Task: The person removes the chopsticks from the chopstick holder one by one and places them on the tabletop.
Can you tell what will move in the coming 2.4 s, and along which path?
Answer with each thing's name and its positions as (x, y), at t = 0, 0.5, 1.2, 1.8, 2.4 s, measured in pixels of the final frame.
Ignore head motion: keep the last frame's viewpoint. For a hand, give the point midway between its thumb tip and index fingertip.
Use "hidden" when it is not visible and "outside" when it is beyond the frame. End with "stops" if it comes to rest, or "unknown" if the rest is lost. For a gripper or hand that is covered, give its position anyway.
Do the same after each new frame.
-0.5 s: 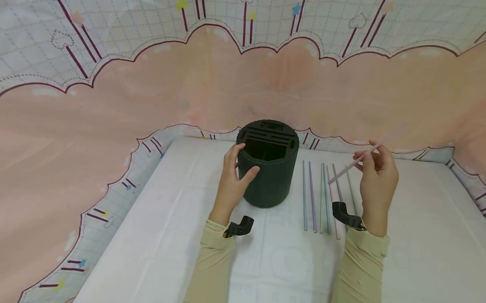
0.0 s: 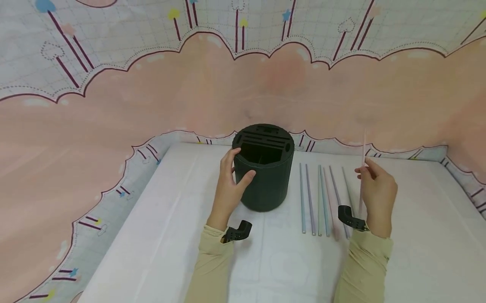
pink straw-like chopstick: (363, 173) (361, 184) (345, 191) stops
right hand: (362, 161) (358, 174) (342, 183) stops

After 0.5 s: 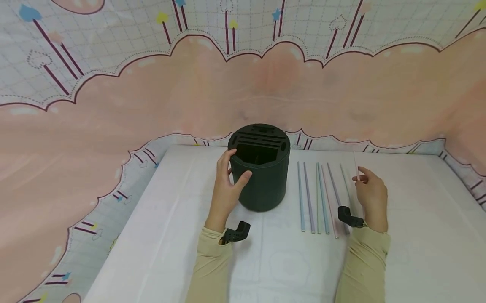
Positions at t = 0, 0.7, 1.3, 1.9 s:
pink straw-like chopstick: (358, 183) (343, 190) stops
right hand: (355, 172) (340, 182) stops

